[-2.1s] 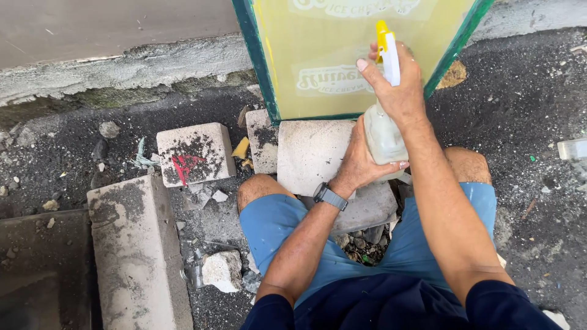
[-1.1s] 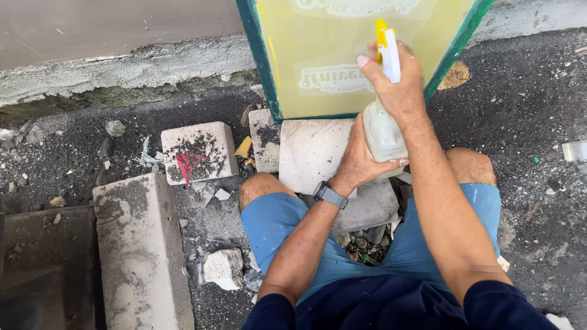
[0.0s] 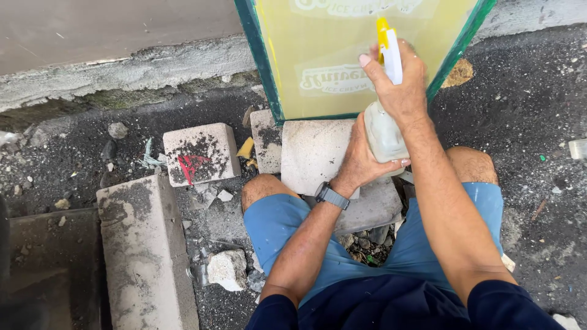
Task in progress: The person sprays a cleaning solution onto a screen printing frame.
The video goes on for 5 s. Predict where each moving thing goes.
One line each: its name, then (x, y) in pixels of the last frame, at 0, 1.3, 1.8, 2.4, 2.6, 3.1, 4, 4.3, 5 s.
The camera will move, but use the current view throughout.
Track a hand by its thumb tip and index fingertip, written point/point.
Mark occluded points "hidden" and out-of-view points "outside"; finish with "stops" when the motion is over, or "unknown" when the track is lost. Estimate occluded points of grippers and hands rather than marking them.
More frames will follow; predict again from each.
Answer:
translucent spray bottle with white and yellow trigger head: (387, 108) (412, 86) (411, 86) (412, 85) (414, 84) (405, 91) (331, 124) (317, 95) (305, 97)
left hand: (405, 164)/(371, 108) (430, 144)/(389, 82) (426, 144)/(386, 83) (430, 144)/(399, 82) (430, 143)/(397, 81) (418, 153)/(384, 85) (348, 117)/(332, 79) (329, 88)/(316, 58) (324, 61)/(313, 50)
right hand: (364, 59)/(375, 57) (396, 15)/(406, 16) (395, 16)/(407, 19) (393, 16)/(404, 21) (396, 11)/(408, 17) (388, 27)/(399, 37) (361, 30)/(344, 55) (360, 39)/(347, 56) (319, 166)/(329, 116)

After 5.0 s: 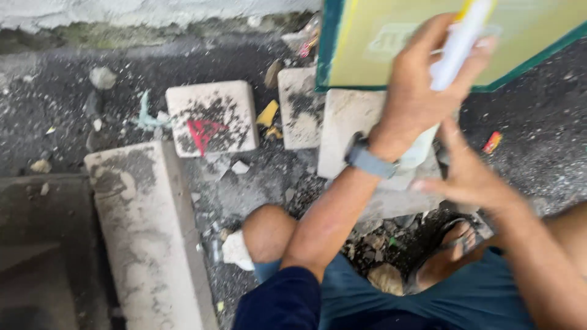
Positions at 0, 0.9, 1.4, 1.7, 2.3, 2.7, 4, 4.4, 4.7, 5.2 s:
translucent spray bottle with white and yellow trigger head: (436, 101) (450, 131) (449, 134) (448, 132) (456, 130) (460, 129) (448, 126) (444, 127) (442, 128) (436, 132)
left hand: (489, 55)/(470, 32) (530, 57)/(511, 37) (526, 61)/(496, 61) (511, 67)/(476, 74) (532, 67)/(497, 58) (547, 72)/(509, 58) (514, 62)/(475, 61) (509, 60)/(468, 67) (514, 64)/(475, 60) (515, 72)/(480, 48)
right hand: (413, 179)/(433, 114) (412, 212)/(473, 137) (414, 212)/(465, 136) (425, 210)/(471, 130) (430, 209)/(474, 128) (427, 205)/(472, 127) (423, 204)/(464, 123) (420, 202)/(464, 122) (417, 204)/(456, 124) (410, 204)/(453, 125)

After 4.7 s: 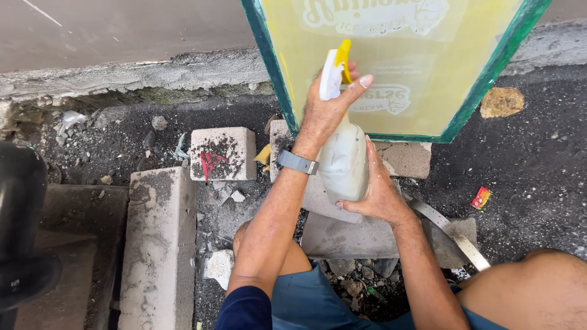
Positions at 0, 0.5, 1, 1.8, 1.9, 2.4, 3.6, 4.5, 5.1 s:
left hand: (368, 80)/(352, 80) (360, 83)/(348, 70) (357, 80)/(345, 81) (358, 77)/(343, 82) (362, 80)/(346, 64) (358, 84)/(344, 72) (353, 84)/(341, 72) (346, 77)/(335, 83) (353, 79)/(339, 77)

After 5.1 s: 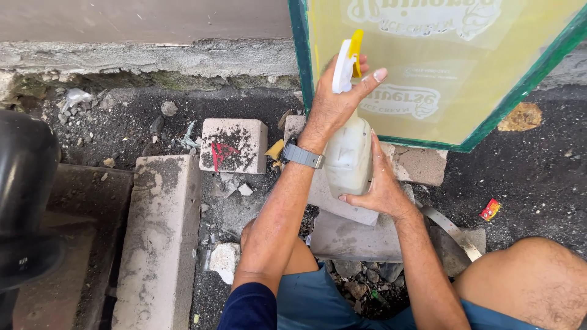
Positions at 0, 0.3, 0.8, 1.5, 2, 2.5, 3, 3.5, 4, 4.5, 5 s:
translucent spray bottle with white and yellow trigger head: (349, 126) (353, 132) (371, 120) (370, 121) (366, 116) (363, 113) (360, 111) (358, 109) (357, 109) (354, 108) (352, 108)
left hand: (380, 73)/(364, 72) (376, 77)/(363, 82) (355, 179)/(359, 108) (383, 183)/(341, 118) (383, 178)/(338, 118) (386, 176)/(335, 117) (385, 174)/(334, 114) (384, 171)/(330, 114) (381, 172)/(330, 114) stops
right hand: (344, 198)/(375, 131) (349, 189)/(381, 123) (361, 107)/(365, 93) (358, 63)/(369, 57) (350, 65)/(358, 64) (344, 62)/(353, 58) (341, 59)/(352, 57) (341, 59)/(349, 60) (340, 56)/(349, 57) (335, 58)/(345, 56) (336, 56)/(342, 57)

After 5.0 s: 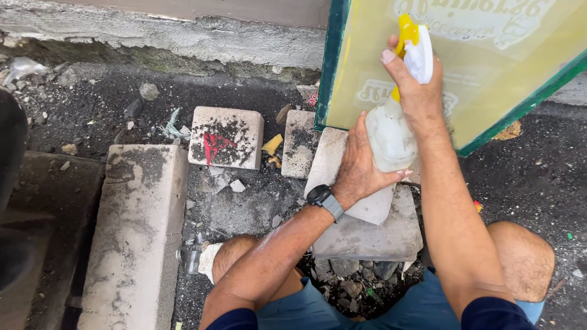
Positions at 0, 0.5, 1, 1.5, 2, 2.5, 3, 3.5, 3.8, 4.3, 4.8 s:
left hand: (408, 175)/(362, 111) (412, 176)/(367, 108) (413, 178)/(371, 108) (417, 179)/(373, 107) (416, 182)/(373, 109) (413, 185)/(375, 111) (408, 183)/(374, 110) (408, 183)/(373, 109) (410, 181)/(375, 107) stops
right hand: (392, 54)/(393, 56) (394, 53)/(399, 55) (399, 47)/(404, 53) (399, 47)/(403, 63) (393, 53)/(404, 62) (392, 47)/(416, 14) (395, 46)/(416, 23) (398, 44)/(417, 20) (400, 43)/(419, 21) (403, 44)/(425, 21) (404, 39)/(423, 19)

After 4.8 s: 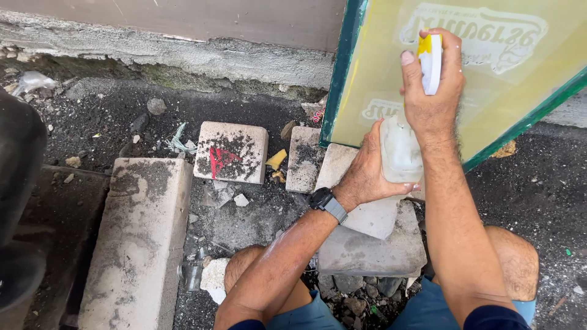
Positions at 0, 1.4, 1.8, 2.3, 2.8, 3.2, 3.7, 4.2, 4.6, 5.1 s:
translucent spray bottle with white and yellow trigger head: (406, 122) (409, 122) (408, 125) (411, 127) (417, 125) (416, 125) (419, 129) stops
left hand: (415, 190)/(378, 117) (415, 190)/(381, 118) (417, 191)/(381, 118) (417, 193)/(384, 119) (419, 192)/(388, 118) (423, 193)/(389, 117) (427, 195)/(393, 119) stops
right hand: (405, 57)/(423, 40) (403, 61)/(425, 37) (401, 59)/(421, 39) (407, 60)/(432, 36) (407, 69)/(431, 52) (410, 63)/(422, 69) (412, 67)/(428, 70) (405, 68)/(424, 66) (402, 70)/(417, 79) (413, 69)/(423, 85)

